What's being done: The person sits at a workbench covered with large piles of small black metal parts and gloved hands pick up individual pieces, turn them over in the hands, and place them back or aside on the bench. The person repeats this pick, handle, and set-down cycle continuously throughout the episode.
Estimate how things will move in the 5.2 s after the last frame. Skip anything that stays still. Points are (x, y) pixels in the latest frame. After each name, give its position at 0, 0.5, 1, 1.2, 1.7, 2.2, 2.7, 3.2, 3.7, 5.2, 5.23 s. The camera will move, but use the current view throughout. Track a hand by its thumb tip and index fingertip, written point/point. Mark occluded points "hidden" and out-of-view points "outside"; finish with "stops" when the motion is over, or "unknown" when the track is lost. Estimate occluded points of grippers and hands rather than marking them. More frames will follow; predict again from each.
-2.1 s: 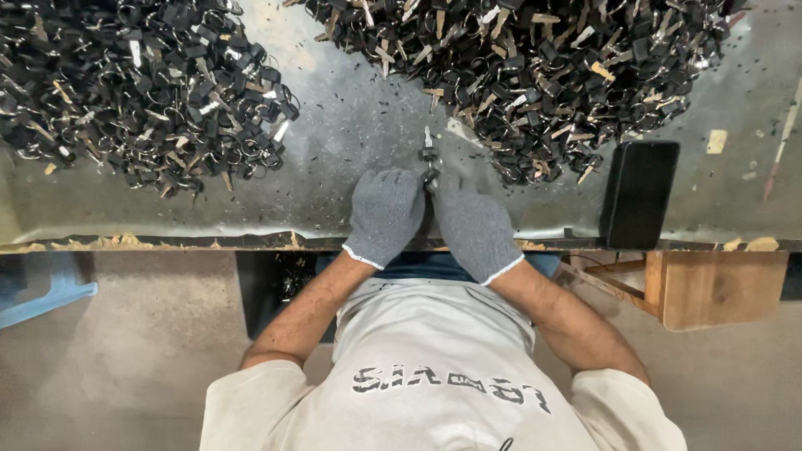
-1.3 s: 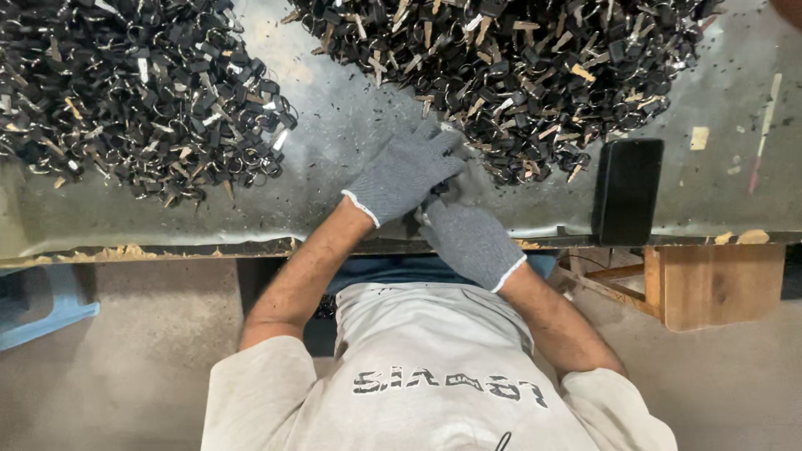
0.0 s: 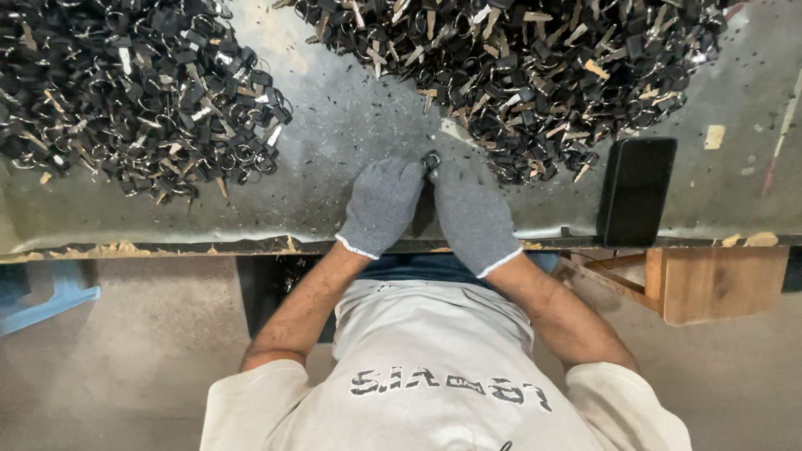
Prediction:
black-headed keys on a ring: hidden hidden hidden hidden hidden hidden hidden (444, 166) (440, 160) (428, 164) (427, 165)
small metal trimming blade: hidden hidden hidden (441, 170) (438, 177) (435, 184) (434, 179) (452, 177) hidden (445, 193) (440, 192)
left hand: (419, 183)/(417, 173) (416, 185)/(420, 171) (417, 189)/(428, 167) (412, 182)/(415, 157) (414, 188)/(413, 166) (410, 195)/(419, 173) (413, 125)/(414, 102) (428, 189)/(431, 162) (417, 183)/(421, 171) (421, 198)/(409, 203) (418, 192)/(411, 189)
right hand: (447, 191)/(452, 175) (448, 193)/(450, 180) (444, 193)/(451, 183) (428, 184)/(435, 157) (437, 206)/(448, 185) (430, 200)/(439, 181) (441, 203)/(451, 174) (451, 199)/(458, 179) (449, 189)/(451, 180) (437, 211)/(448, 170) (436, 213)/(446, 172)

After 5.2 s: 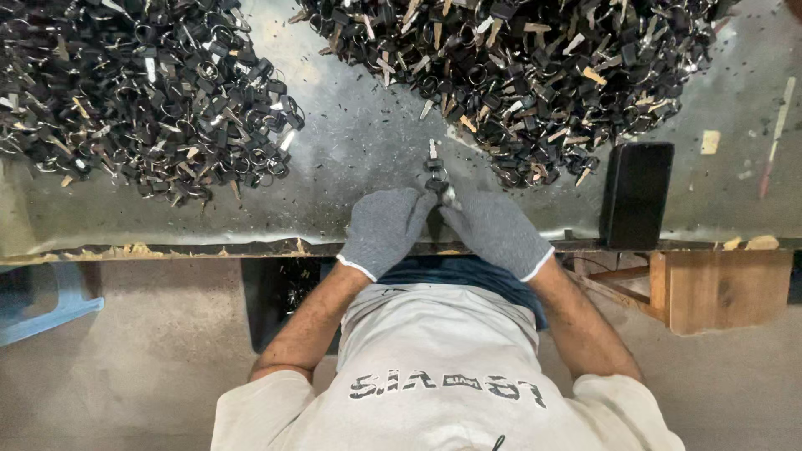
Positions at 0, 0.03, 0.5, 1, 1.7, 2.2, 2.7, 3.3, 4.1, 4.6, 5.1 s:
black-headed keys on a ring: (435, 173) (434, 173) (440, 162) (428, 168) (437, 160) (441, 154) (440, 161) (434, 167) (432, 165) (434, 167) hidden
small metal trimming blade: (451, 200) (447, 199) (464, 192) hidden hidden (436, 180) (438, 181) (441, 182) (448, 193) (448, 181) (439, 181)
left hand: (428, 205)/(416, 210) (425, 199)/(418, 196) (433, 187)/(428, 165) (427, 195)/(427, 181) (419, 186)/(418, 159) (419, 188)/(428, 163) (420, 190)/(429, 172) (420, 190)/(414, 188) (422, 188)/(414, 180) (420, 196)/(419, 180) (392, 116)/(381, 106)
right hand: (444, 217)/(454, 178) (443, 219)/(452, 181) (459, 208)/(481, 183) (447, 205)/(448, 176) (454, 187)/(461, 156) (432, 197)/(441, 183) (449, 202)/(456, 192) (451, 202)/(461, 173) (453, 202)/(455, 144) (452, 195)/(463, 190) (443, 199)/(455, 184)

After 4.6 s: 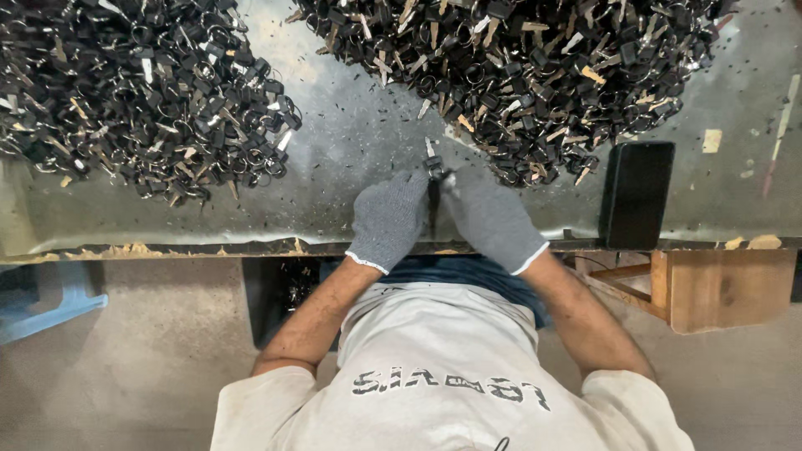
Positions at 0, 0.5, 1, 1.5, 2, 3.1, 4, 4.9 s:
black-headed keys on a ring: hidden hidden (426, 183) (433, 176) (435, 176) (430, 166) (440, 180) (436, 178)
left hand: (420, 196)/(420, 180) (392, 117)/(381, 106) (440, 186)/(435, 161) (423, 189)/(425, 172) (423, 186)/(424, 173) (422, 185)/(419, 156) (422, 191)/(414, 188) (424, 206)/(422, 187)
right hand: (453, 196)/(464, 190) (444, 199)/(456, 184) (436, 249)/(449, 239) (441, 198)/(453, 185) (440, 204)/(453, 186) (446, 195)/(460, 165) (450, 207)/(457, 194) (452, 201)/(473, 166)

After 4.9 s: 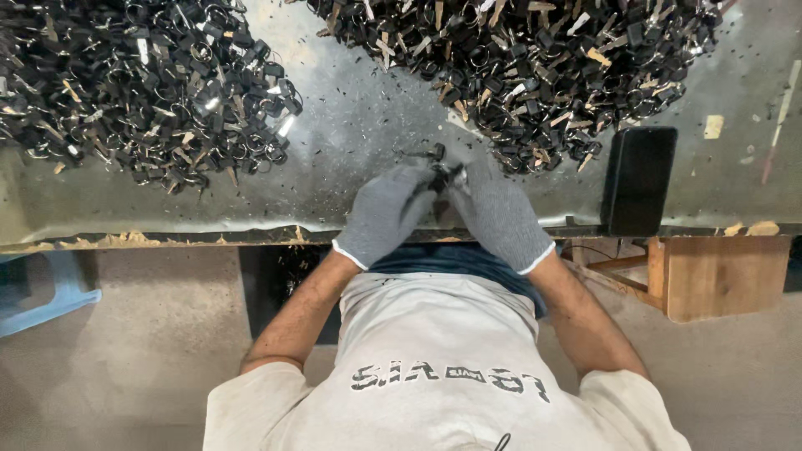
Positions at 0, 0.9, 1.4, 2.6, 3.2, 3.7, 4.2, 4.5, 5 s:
black-headed keys on a ring: (437, 165) (429, 149) (432, 155) (442, 161) hidden hidden hidden hidden hidden
black-headed keys on a ring: hidden hidden hidden hidden hidden hidden (451, 139) (453, 148) (445, 154)
small metal trimming blade: (457, 179) (435, 168) hidden (434, 180) (437, 177) (440, 175) (443, 189) (443, 191) (452, 165)
left hand: (426, 194)/(424, 175) (418, 177)/(416, 165) (422, 183)/(424, 167) (421, 188)/(418, 181) (421, 106)/(411, 102) (452, 105)/(461, 73) (442, 146)/(437, 105) (441, 152)/(449, 129) (436, 173)/(436, 154)
right hand: (453, 189)/(475, 154) (433, 184)/(442, 149) (459, 186)/(463, 177) (435, 201)/(449, 188) (450, 195)/(458, 172) (442, 187)/(457, 167) (443, 203)/(444, 152) (447, 207)/(450, 161) (452, 185)/(470, 175)

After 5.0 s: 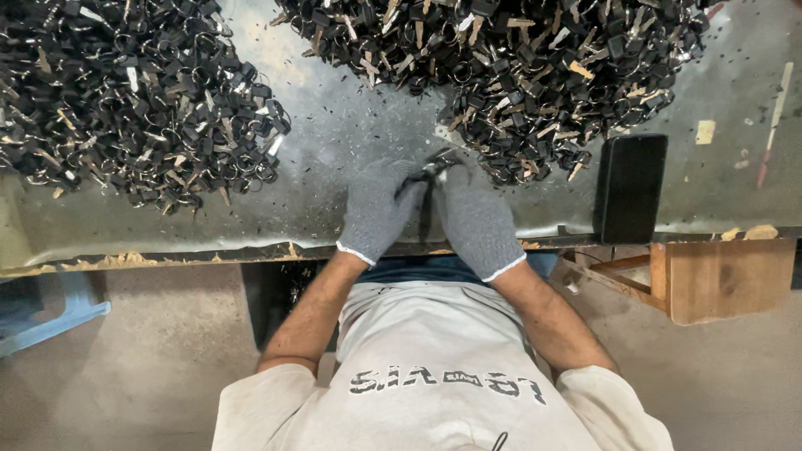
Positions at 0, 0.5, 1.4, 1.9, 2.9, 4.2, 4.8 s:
black-headed keys on a ring: hidden hidden hidden hidden hidden (414, 132) (427, 158)
left hand: (424, 186)/(423, 167) (410, 187)/(412, 176) (408, 179)/(410, 166) (413, 179)/(408, 163) (408, 186)/(400, 151) (433, 163)/(432, 139) (412, 188)/(416, 172)
right hand: (441, 196)/(459, 186) (443, 187)/(445, 175) (443, 187)/(442, 160) (439, 186)/(450, 166) (430, 177)/(443, 159) (444, 205)/(453, 160) (437, 183)/(447, 175)

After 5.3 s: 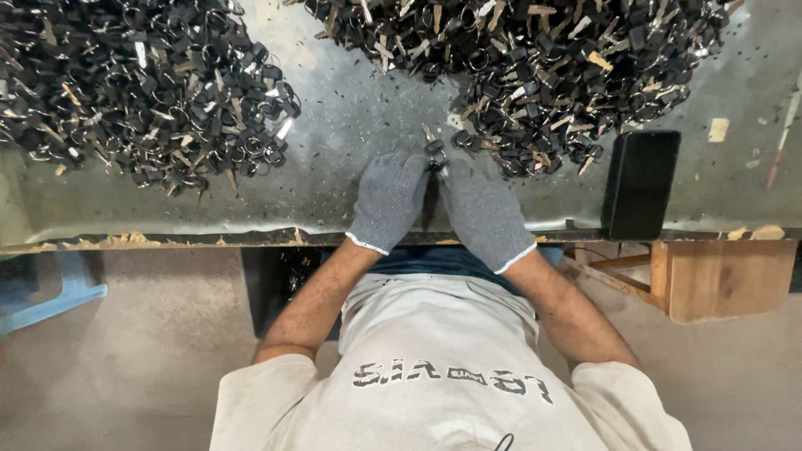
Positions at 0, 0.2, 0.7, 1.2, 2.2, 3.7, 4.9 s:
left hand: (423, 178)/(425, 165) (422, 178)/(423, 167) (425, 182)/(427, 157) (418, 181)/(424, 154) (420, 180)/(412, 180) (428, 189)/(429, 174) (424, 187)/(430, 167)
right hand: (443, 187)/(449, 149) (447, 191)/(463, 173) (444, 185)/(457, 167) (431, 193)/(440, 177) (446, 190)/(461, 174) (454, 194)/(455, 174) (442, 191)/(454, 188)

